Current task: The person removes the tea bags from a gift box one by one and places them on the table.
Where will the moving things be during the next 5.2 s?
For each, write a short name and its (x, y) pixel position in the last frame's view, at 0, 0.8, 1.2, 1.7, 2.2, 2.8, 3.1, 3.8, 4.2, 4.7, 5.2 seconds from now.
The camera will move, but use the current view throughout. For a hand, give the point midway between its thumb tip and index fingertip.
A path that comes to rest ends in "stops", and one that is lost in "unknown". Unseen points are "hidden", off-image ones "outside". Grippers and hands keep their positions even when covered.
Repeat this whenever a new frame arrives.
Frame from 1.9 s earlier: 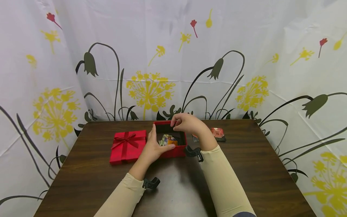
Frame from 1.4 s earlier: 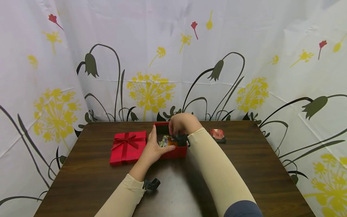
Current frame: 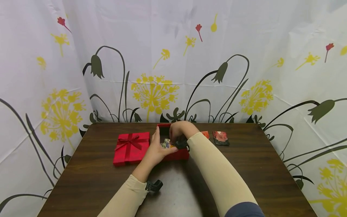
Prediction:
green tea bag: (167, 143) (166, 140) (167, 138) (166, 131) (182, 118) (229, 117) (254, 119) (254, 126) (251, 132) (242, 138) (240, 138)
right hand: (166, 142) (163, 135) (163, 131) (162, 124) (176, 115) (223, 120) (247, 123) (248, 128) (244, 134) (234, 140) (233, 138)

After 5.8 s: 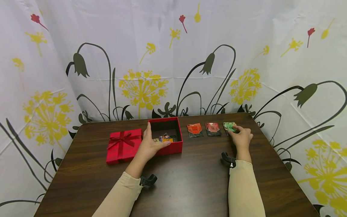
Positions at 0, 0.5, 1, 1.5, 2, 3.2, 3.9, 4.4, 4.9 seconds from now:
right hand: (224, 128) (223, 128) (224, 128) (229, 121) (224, 114) (174, 131) (170, 141) (167, 132) (163, 132)

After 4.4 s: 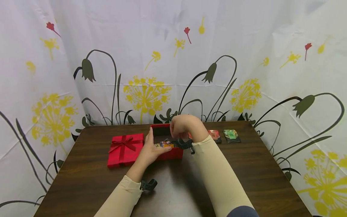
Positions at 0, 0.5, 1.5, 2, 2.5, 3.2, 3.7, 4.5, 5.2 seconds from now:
yellow-orange tea bag: (167, 144) (167, 144) (164, 146) (163, 143) (163, 137) (165, 131) (168, 124) (176, 128) (201, 144)
right hand: (169, 137) (165, 136) (157, 143) (155, 136) (153, 131) (154, 123) (161, 116) (173, 126) (193, 139)

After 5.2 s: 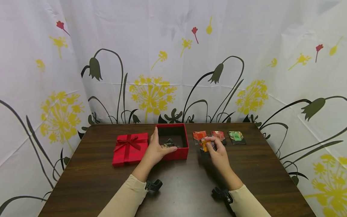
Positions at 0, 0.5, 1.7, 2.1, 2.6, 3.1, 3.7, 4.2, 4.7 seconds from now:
yellow-orange tea bag: (206, 145) (204, 155) stops
right hand: (198, 140) (197, 148) (198, 153) (198, 153) (202, 149) (209, 149) (203, 138) (177, 139) (170, 145)

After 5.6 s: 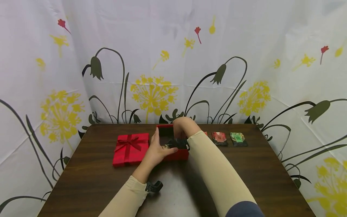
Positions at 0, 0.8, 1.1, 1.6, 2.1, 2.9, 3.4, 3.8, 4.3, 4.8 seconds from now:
pale yellow tea bag: (166, 146) (166, 146) (166, 146) (166, 146) (166, 145) (167, 142) (170, 133) (173, 127) (182, 132) (192, 134)
right hand: (170, 137) (164, 140) (164, 140) (164, 142) (165, 140) (164, 134) (167, 125) (171, 122) (176, 129) (184, 139)

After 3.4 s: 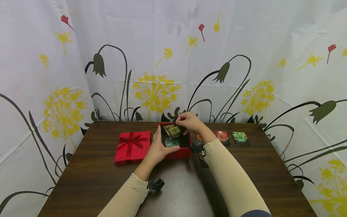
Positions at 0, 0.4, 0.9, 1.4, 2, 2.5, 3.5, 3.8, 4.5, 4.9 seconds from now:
pale yellow tea bag: (172, 131) (175, 126) (185, 131) (194, 133) (210, 142) (231, 158) (225, 158) stops
right hand: (169, 124) (173, 120) (178, 128) (186, 137) (201, 142) (222, 154) (218, 156) (218, 156) (222, 155) (224, 154)

